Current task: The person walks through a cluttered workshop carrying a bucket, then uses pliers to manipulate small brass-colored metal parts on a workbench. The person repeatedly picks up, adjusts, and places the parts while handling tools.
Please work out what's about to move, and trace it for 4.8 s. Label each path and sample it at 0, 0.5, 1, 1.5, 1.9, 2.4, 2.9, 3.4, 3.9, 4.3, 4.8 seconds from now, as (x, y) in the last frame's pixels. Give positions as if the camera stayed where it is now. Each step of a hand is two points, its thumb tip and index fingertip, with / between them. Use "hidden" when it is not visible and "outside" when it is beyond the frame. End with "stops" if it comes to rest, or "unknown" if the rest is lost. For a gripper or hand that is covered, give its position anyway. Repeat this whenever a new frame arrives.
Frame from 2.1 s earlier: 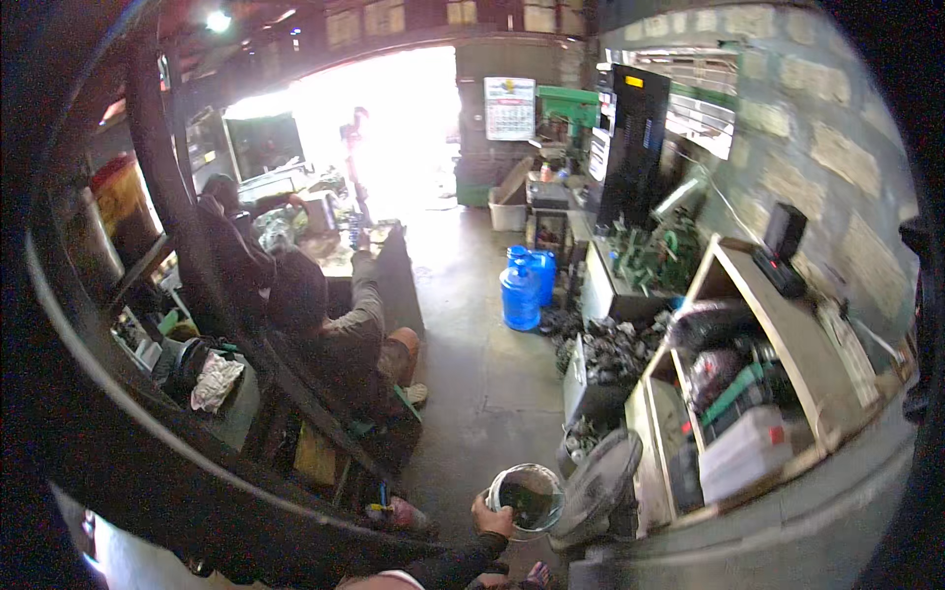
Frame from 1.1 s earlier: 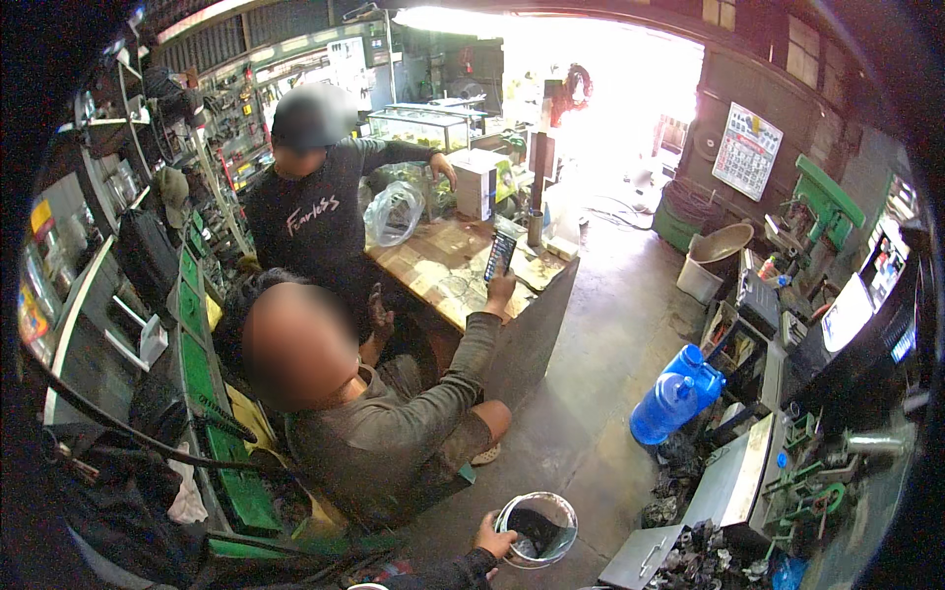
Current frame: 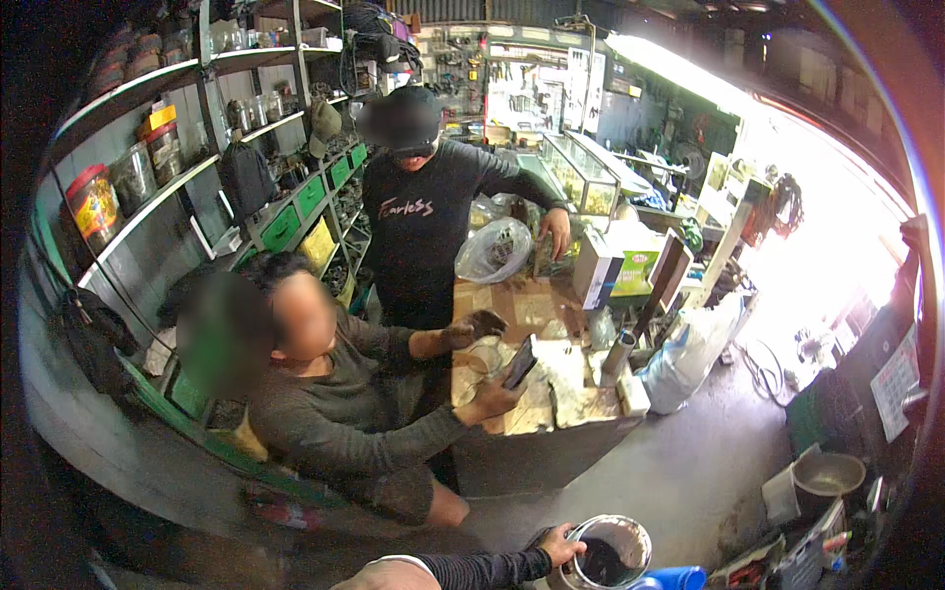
white plastic bucket with red label: (605, 553) (737, 463) (770, 403) (784, 370) (820, 348) (810, 308) (796, 263) (761, 237) (729, 220) (711, 217) (686, 239)
left hand: (581, 548)/(579, 532) (722, 474)/(722, 452) (763, 414)/(758, 400) (775, 367)/(768, 361) (817, 336)/(814, 335) (806, 304)/(798, 303) (792, 258)/(788, 259) (761, 237)/(755, 235) (731, 220)/(725, 220) (714, 216)/(712, 218) (690, 231)/(687, 235)
right hand: outside (735, 521)/(723, 525) (787, 434)/(778, 438) (798, 377)/(795, 383) (825, 361)/(821, 366) (819, 317)/(819, 320) (808, 273)/(804, 275) (779, 241)/(779, 245) (755, 233)/(755, 235) (734, 232)/(736, 235) (709, 249)/(710, 252)

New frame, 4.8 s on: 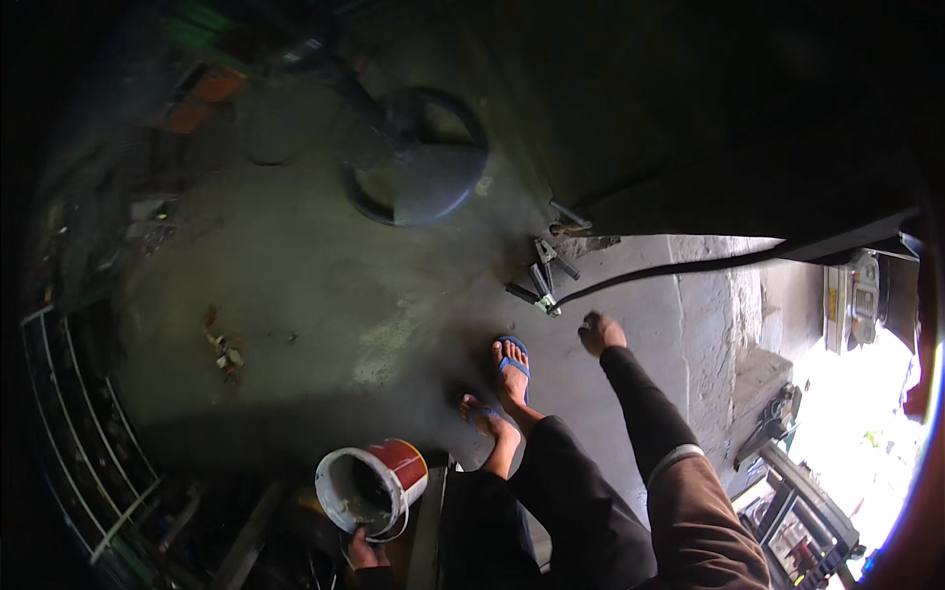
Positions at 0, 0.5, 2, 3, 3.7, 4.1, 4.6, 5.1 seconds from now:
white plastic bucket with red label: (371, 487) (438, 398) hidden (196, 492) outside hidden outside outside
left hand: (359, 528)/(356, 517) (416, 443)/(405, 422) (301, 484)/(301, 469) (226, 521)/(227, 496) outside outside outside outside
right hand: (581, 326)/(586, 325) (567, 293)/(575, 289) unknown

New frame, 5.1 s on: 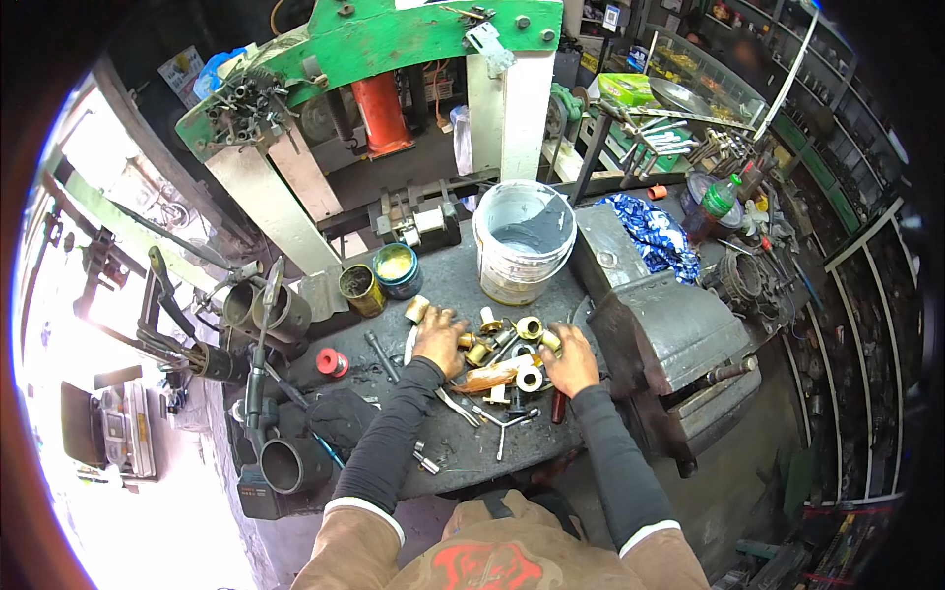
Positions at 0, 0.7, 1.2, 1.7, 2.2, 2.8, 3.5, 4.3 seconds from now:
brass bushing with yellow flange: (529, 327) (466, 369) (532, 431) (550, 440) (558, 444) (544, 454) (556, 462) (543, 465)
left hand: (456, 352)/(465, 321) (481, 387)/(466, 351) (514, 433)/(522, 416) (542, 438)/(552, 431) (538, 442)/(553, 440) (531, 447)/(548, 444) (550, 465)/(551, 448) (544, 452)/(541, 454)
right hand: (545, 349)/(554, 325) (513, 382)/(517, 364) (544, 445)/(546, 432) (552, 456)/(561, 432) (552, 453)/(554, 437) (547, 459)/(553, 443) (562, 476)/(567, 454) (552, 458)/(550, 456)

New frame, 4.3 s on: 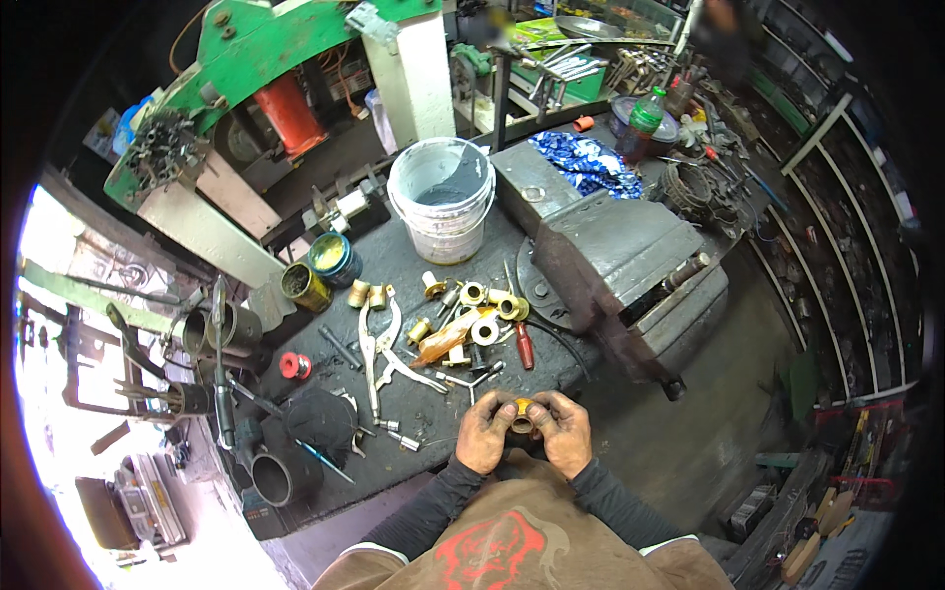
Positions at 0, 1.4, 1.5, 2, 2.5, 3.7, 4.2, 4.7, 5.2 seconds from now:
brass bushing with yellow flange: (521, 417) (744, 428) (744, 425) hidden hidden (771, 582) outside outside (767, 585)
left hand: (516, 404)/(516, 406) (755, 427)/(745, 424) (757, 425)/(747, 420) (782, 362)/(778, 362) (793, 482)/(786, 481) (770, 586)/(768, 584) outside outside (767, 587)/(763, 584)
right hand: (526, 408)/(525, 406) (742, 441)/(739, 426) (744, 439)/(740, 423) (779, 401)/(777, 402) (758, 485)/(751, 493) outside outside outside outside

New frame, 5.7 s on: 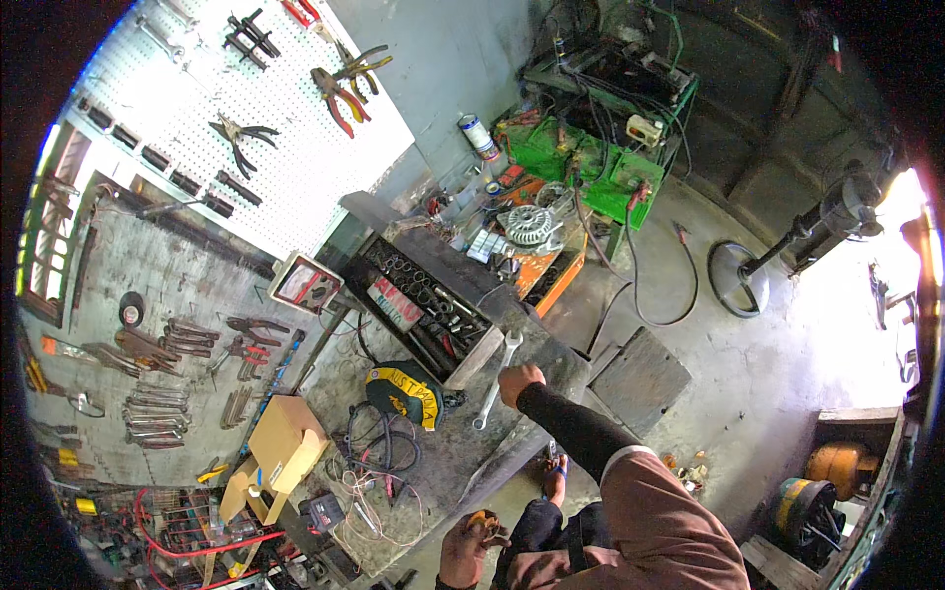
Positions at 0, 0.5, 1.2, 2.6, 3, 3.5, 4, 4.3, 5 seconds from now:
brass bushing with yellow flange: (483, 524) (584, 480) (848, 490) (899, 415) hidden hidden hidden hidden hidden
dark metal pliers: (607, 421) (704, 478) (781, 561) (884, 451) (896, 440) (902, 425) (901, 421) (900, 426) (886, 453)
large silver combination wrench: (496, 381) (514, 424) hidden hidden hidden hidden hidden hidden hidden
left hand: (473, 529)/(485, 521) (575, 475)/(587, 468) (850, 475)/(853, 478) (903, 409)/(897, 419) unknown
right hand: (499, 396)/(503, 391) (713, 500)/(704, 494) (790, 556)/(786, 553) (888, 449)/(882, 458) (901, 444)/(901, 445) (908, 421)/(905, 428) (911, 413)/(904, 415) (910, 418)/(903, 418) (895, 443)/(889, 449)

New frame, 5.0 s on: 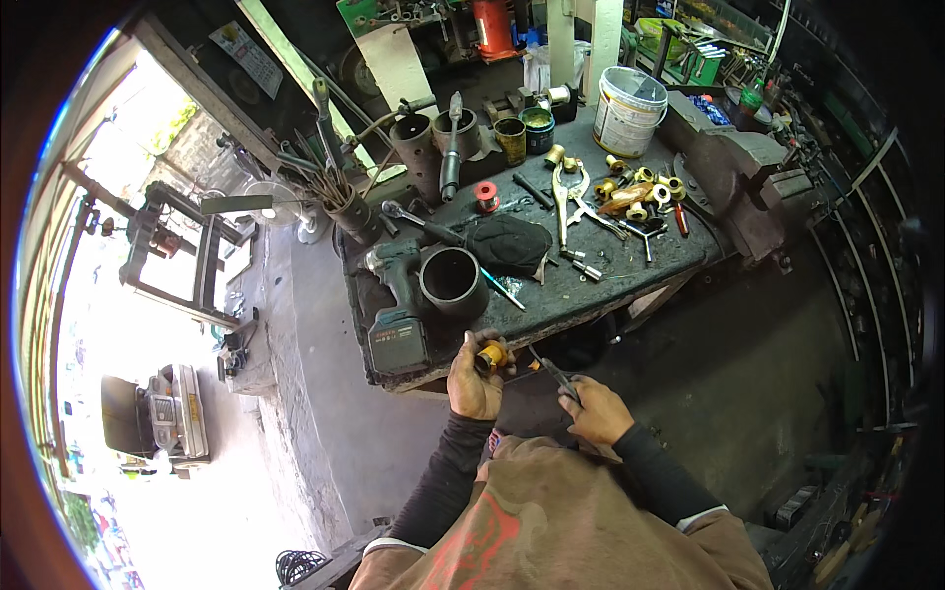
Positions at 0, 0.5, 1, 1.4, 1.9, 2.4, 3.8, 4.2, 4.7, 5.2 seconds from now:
brass bushing with yellow flange: (492, 357) (508, 354) (498, 360) (500, 358) (495, 362) (496, 367) (518, 374) (516, 374) (512, 374) (522, 369)
dark metal pliers: (560, 379) (534, 372) (519, 394) (545, 375) (528, 376) (528, 396) (545, 396) (542, 383) (550, 395) (548, 382)
left hand: (466, 335)/(493, 334) (488, 335)/(502, 332) (481, 320)/(489, 338) (479, 318)/(482, 345) (468, 320)/(482, 344) (474, 319)/(483, 350) (512, 347)/(521, 361) (509, 343)/(512, 363) (505, 341)/(515, 363) (516, 339)/(518, 362)
right hand: (559, 401)/(565, 394) (539, 400)/(550, 384) (514, 410)/(521, 421) (537, 393)/(533, 405) (538, 400)/(546, 376) (531, 403)/(525, 420) (536, 413)/(541, 429) (553, 397)/(567, 389) (547, 409)/(550, 418) (554, 400)/(566, 400)

